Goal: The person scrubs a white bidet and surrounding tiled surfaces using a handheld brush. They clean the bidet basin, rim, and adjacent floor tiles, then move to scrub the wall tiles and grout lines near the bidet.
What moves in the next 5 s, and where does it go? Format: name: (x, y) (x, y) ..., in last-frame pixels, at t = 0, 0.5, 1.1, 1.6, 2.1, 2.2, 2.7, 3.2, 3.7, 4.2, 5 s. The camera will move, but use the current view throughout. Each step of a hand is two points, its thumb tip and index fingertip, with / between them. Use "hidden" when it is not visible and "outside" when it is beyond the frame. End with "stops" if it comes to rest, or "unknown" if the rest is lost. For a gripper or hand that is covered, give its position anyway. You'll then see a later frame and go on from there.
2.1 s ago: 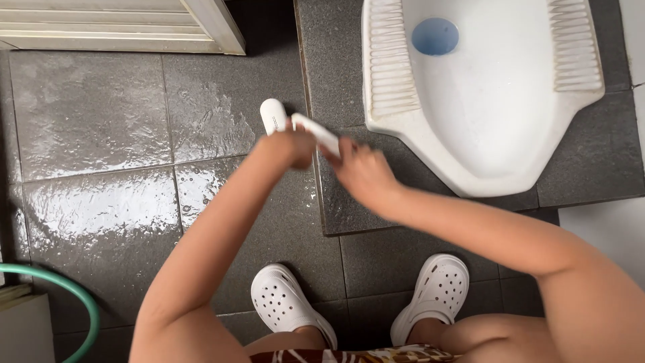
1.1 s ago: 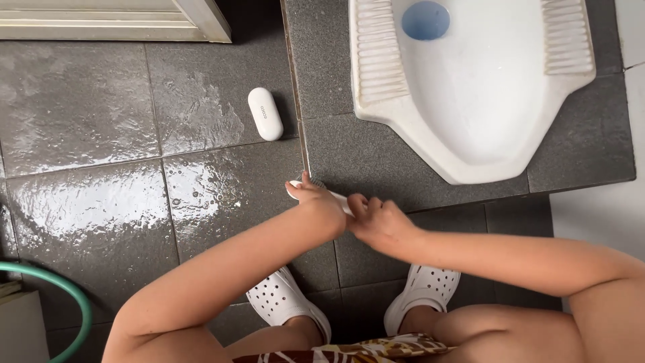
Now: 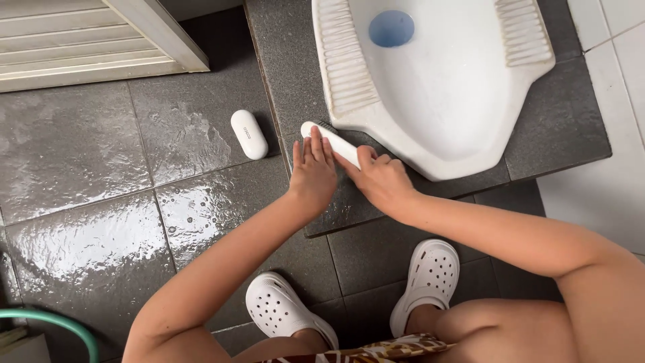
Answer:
white long-handled scrub brush with gray bristles: (340, 147) (378, 154) (383, 156) (367, 162) (356, 193) (370, 169) (342, 212) (340, 153) (322, 138) (311, 115) (356, 157)
left hand: (318, 179)/(323, 142) (350, 182)/(363, 148) (356, 186)/(368, 149) (342, 191)/(351, 155) (323, 227)/(347, 202) (330, 209)/(356, 170) (327, 242)/(336, 217) (326, 180)/(324, 149) (318, 158)/(310, 127) (315, 116)/(310, 88) (346, 177)/(343, 146)
right hand: (353, 167)/(335, 147) (399, 178)/(371, 158) (399, 185)/(380, 163) (385, 190)/(370, 168) (383, 222)/(369, 209) (389, 194)/(378, 178) (365, 237)/(351, 228) (361, 179)/(346, 157) (325, 170)/(340, 158) (301, 157)/(319, 150) (387, 201)/(364, 165)

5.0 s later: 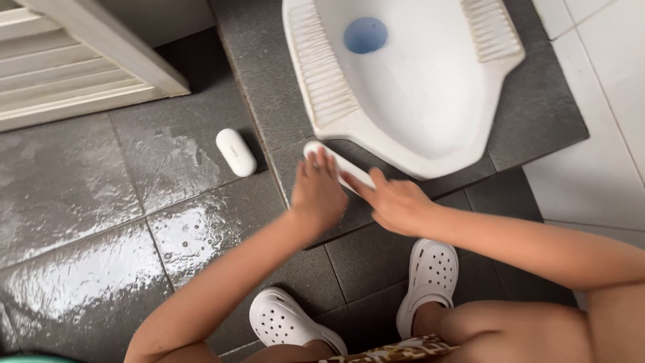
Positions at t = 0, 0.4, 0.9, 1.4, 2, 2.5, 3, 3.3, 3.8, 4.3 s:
white long-handled scrub brush with gray bristles: (344, 168) (435, 203) (507, 208) (539, 152) (591, 161) (593, 109) (591, 94) (619, 64) outside outside
left hand: (336, 189)/(330, 159) (417, 224)/(421, 193) (495, 220)/(502, 189) (526, 167)/(528, 139) (575, 168)/(591, 141) (568, 120)/(582, 92) (562, 116)/(573, 87) (592, 93)/(603, 58) outside outside
right hand: (378, 209)/(352, 176) (451, 234)/(438, 205) (510, 238)/(509, 208) (527, 183)/(530, 158) (578, 190)/(587, 164) (578, 141)/(591, 108) (579, 124)/(593, 91) (611, 100)/outside outside outside

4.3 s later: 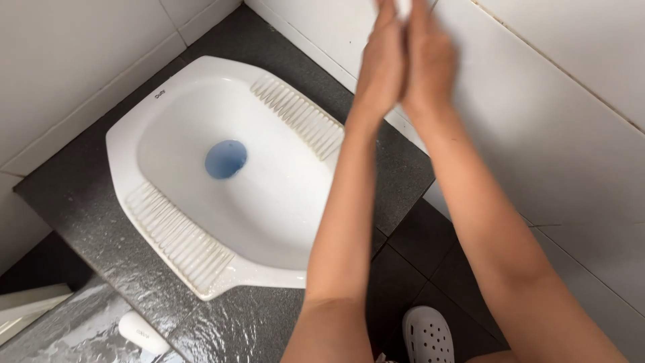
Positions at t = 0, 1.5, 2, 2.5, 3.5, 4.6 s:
white long-handled scrub brush with gray bristles: (404, 8) hidden (360, 15) (431, 23) outside (511, 49)
left hand: (399, 20)/outside outside (348, 15)/(373, 55) (451, 53)/(432, 37) (534, 0)/outside (588, 88)/(508, 63)
right hand: (407, 26)/(407, 9) (377, 2)/(384, 18) (357, 24)/(373, 15) (435, 58)/(452, 53) outside (487, 89)/(517, 89)

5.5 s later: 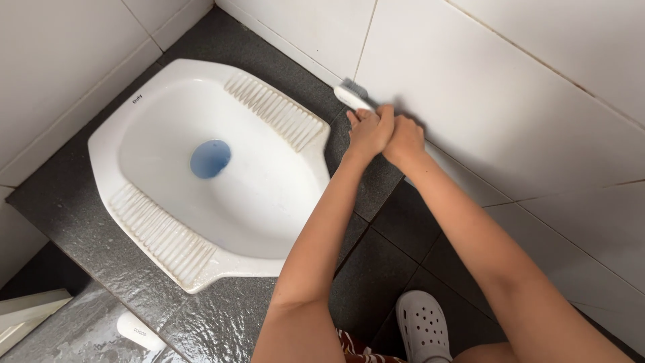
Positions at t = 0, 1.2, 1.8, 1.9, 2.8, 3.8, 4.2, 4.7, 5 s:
white long-handled scrub brush with gray bristles: (368, 109) (327, 75) (382, 115) (399, 122) (468, 170) (434, 142) (471, 167) (501, 179) (528, 191)
left hand: (390, 108)/(363, 111) (341, 59)/(323, 74) (422, 116)/(384, 116) (446, 126)/(400, 123) (507, 197)/(463, 175) (475, 156)/(430, 142) (511, 197)/(471, 170) (544, 225)/(500, 183) (574, 231)/(521, 187)
right hand: (375, 123)/(382, 133) (342, 95)/(345, 100) (393, 133)/(405, 129) (410, 135)/(428, 137) (472, 198)/(481, 199) (449, 167)/(455, 170) (479, 190)/(482, 175) (500, 212)/(514, 200) (548, 216)/(555, 209)

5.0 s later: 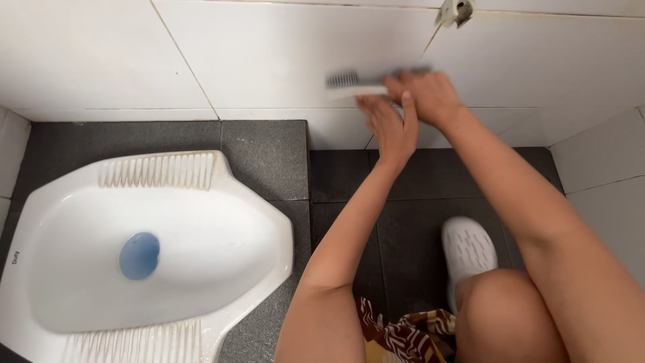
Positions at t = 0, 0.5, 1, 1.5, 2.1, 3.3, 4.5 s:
white long-handled scrub brush with gray bristles: (373, 90) (362, 108) (349, 78) (361, 61) (356, 114) (385, 104) (378, 107)
left hand: (407, 93)/(368, 91) (389, 95)/(351, 111) (384, 65)/(340, 78) (401, 52)/(348, 66) (378, 91)/(341, 119) (390, 110)/(359, 109) (387, 108)/(359, 108)
right hand: (396, 97)/(398, 89) (382, 115)/(390, 127) (367, 91)/(366, 96) (371, 87)/(379, 68) (375, 119)/(377, 125) (427, 117)/(414, 105) (422, 106)/(426, 107)

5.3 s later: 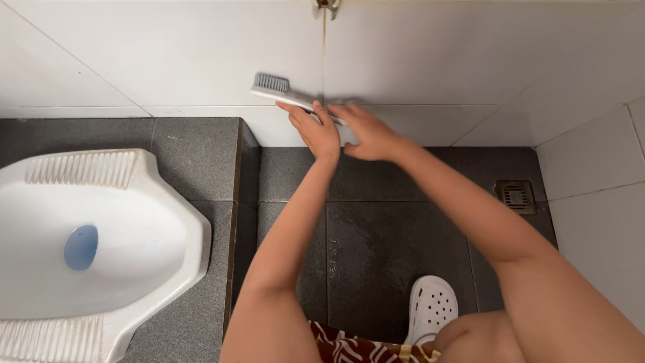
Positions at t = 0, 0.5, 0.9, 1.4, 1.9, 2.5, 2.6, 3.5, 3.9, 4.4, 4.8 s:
white long-handled scrub brush with gray bristles: (299, 103) (323, 95) (327, 126) (303, 132) (277, 119) (289, 105) (298, 119) (304, 126) (328, 116) (321, 112) (313, 130)
left hand: (316, 105)/(280, 102) (333, 106)/(304, 97) (337, 121)/(316, 133) (318, 138)/(303, 130) (290, 122)/(273, 123) (309, 110)/(280, 108) (314, 120)/(288, 124) (304, 111)/(290, 127) (344, 108)/(319, 120) (341, 102)/(308, 114) (314, 111)/(301, 139)
right hand: (347, 147)/(331, 106) (348, 113)/(342, 97) (344, 134)/(349, 135) (317, 136)/(326, 146) (300, 122)/(308, 132) (313, 119)/(314, 109) (316, 124)/(325, 127) (318, 133)/(320, 127) (352, 125)/(356, 124) (350, 126)/(360, 127) (334, 136)/(341, 145)

